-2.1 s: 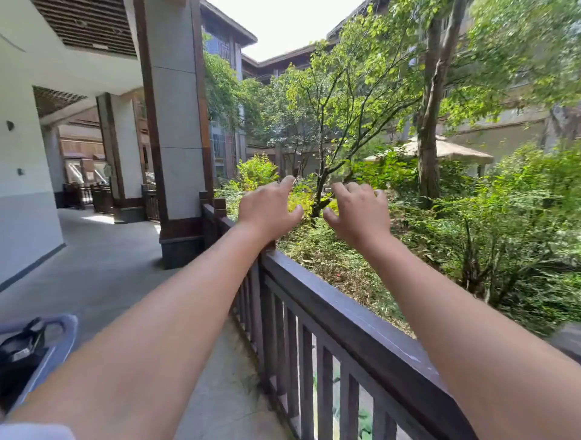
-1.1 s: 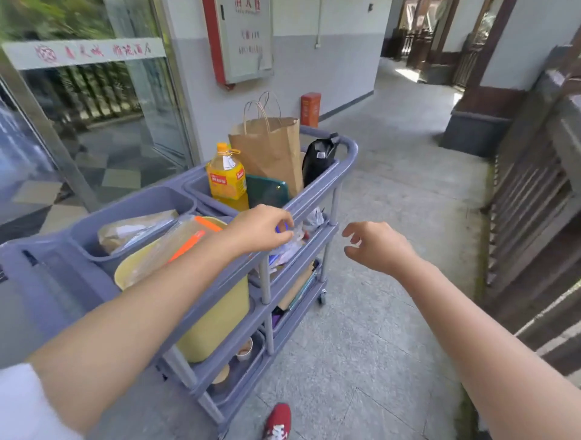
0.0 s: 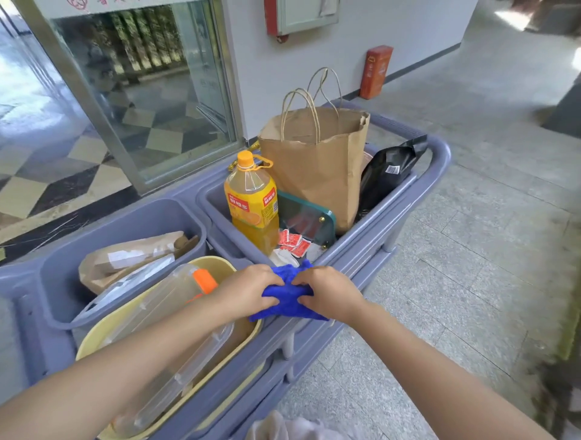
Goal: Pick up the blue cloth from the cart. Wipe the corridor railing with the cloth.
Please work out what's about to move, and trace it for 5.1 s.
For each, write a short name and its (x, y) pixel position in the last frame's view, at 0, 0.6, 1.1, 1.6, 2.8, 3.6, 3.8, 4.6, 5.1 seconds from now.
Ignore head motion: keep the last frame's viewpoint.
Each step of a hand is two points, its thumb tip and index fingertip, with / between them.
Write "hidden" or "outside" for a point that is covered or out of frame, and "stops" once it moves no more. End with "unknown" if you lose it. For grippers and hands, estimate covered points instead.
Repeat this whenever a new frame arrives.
blue cleaning cloth: (288, 293) outside hidden hidden hidden hidden hidden hidden hidden
left hand: (277, 297)/(283, 286) (541, 288)/(570, 294) unknown
right hand: (301, 294)/(296, 286) outside unknown

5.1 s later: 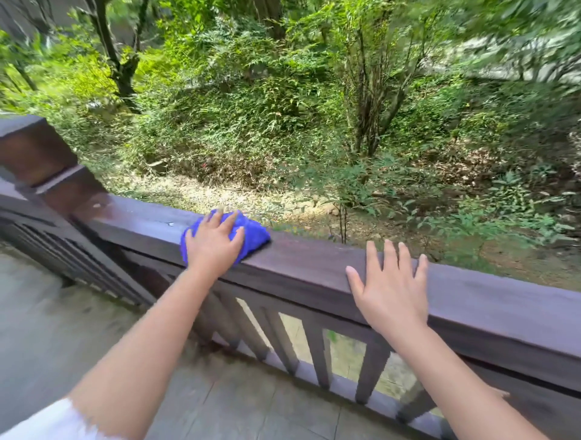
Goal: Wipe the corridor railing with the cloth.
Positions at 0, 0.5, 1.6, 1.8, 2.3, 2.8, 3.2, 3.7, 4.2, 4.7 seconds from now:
blue cleaning cloth: (225, 238) (239, 246) (141, 213) (112, 206) (130, 212) (139, 223) (134, 228) (15, 276) outside outside
left hand: (238, 229)/(237, 213) (244, 246)/(260, 227) (143, 209)/(158, 194) (113, 200)/(117, 185) (141, 208)/(144, 193) (133, 236)/(136, 206) (129, 246)/(134, 222) outside/(6, 271) outside outside
right hand: (349, 265)/(372, 238) (298, 255)/(319, 228) (150, 231)/(182, 200) (126, 224)/(159, 195) (122, 196)/(136, 177) (143, 224)/(141, 205) (139, 229)/(136, 224) (30, 263)/(20, 265) outside outside

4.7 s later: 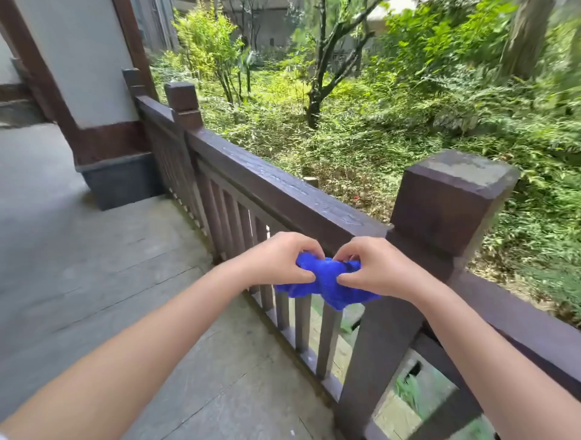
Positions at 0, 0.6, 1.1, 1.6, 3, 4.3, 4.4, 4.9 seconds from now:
blue cleaning cloth: (327, 279) (340, 180) (351, 218) (338, 210) (278, 178) (232, 155) (238, 159) (222, 148)
left hand: (310, 273)/(323, 264) (331, 177)/(344, 170) (343, 211)/(357, 211) (342, 206)/(354, 197) (288, 177)/(296, 175) (240, 150)/(241, 151) (247, 156)/(248, 154) (225, 145)/(232, 146)
right hand: (339, 273)/(332, 266) (350, 182)/(351, 180) (362, 215)/(361, 220) (346, 207)/(363, 199) (316, 196)/(339, 192) (254, 166)/(271, 162) (250, 165)/(266, 160) (234, 157)/(250, 152)

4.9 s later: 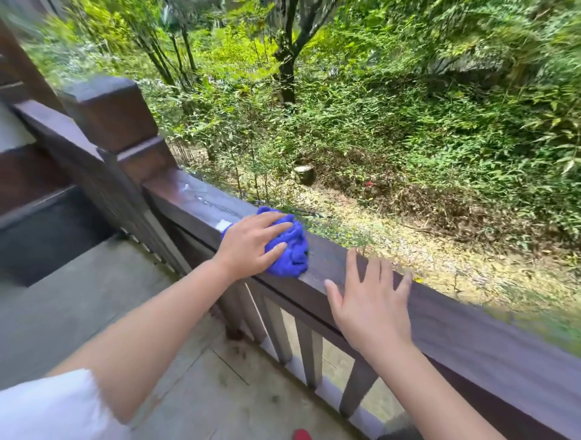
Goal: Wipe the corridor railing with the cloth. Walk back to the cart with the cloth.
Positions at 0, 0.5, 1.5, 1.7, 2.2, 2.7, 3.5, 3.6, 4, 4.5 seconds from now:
blue cleaning cloth: (271, 242) (221, 208) (183, 188) (191, 197) (188, 197) (167, 192) (70, 265) (40, 278) outside hidden
left hand: (283, 242)/(286, 227) (245, 208)/(242, 188) (203, 189)/(195, 175) (210, 200)/(202, 188) (191, 210)/(194, 186) (167, 201)/(163, 179) (54, 265)/(56, 256) (25, 280)/(30, 270) outside unknown
right hand: (329, 280)/(355, 248) (251, 238)/(272, 212) (212, 212)/(232, 190) (214, 210)/(230, 189) (197, 208)/(196, 186) (181, 195)/(176, 182) (81, 250)/(76, 245) (57, 264)/(51, 257) outside unknown

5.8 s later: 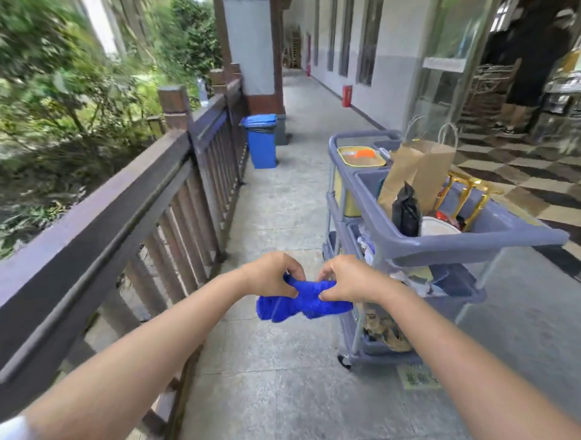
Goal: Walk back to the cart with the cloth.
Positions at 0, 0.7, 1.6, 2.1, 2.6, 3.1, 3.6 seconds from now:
blue cleaning cloth: (304, 298) (228, 201) (266, 141) (290, 135) (333, 137) (357, 150) (354, 167)
left hand: (293, 291)/(301, 287) (220, 195)/(226, 194) (263, 138)/(266, 138) (291, 130)/(296, 131) (334, 132)/(338, 133) (359, 146)/(363, 148) (356, 163)/(359, 166)
right hand: (323, 293)/(317, 287) (239, 196)/(236, 195) (272, 139)/(271, 138) (294, 135)/(294, 133) (336, 137)/(339, 137) (359, 149)/(364, 150) (351, 166)/(357, 169)

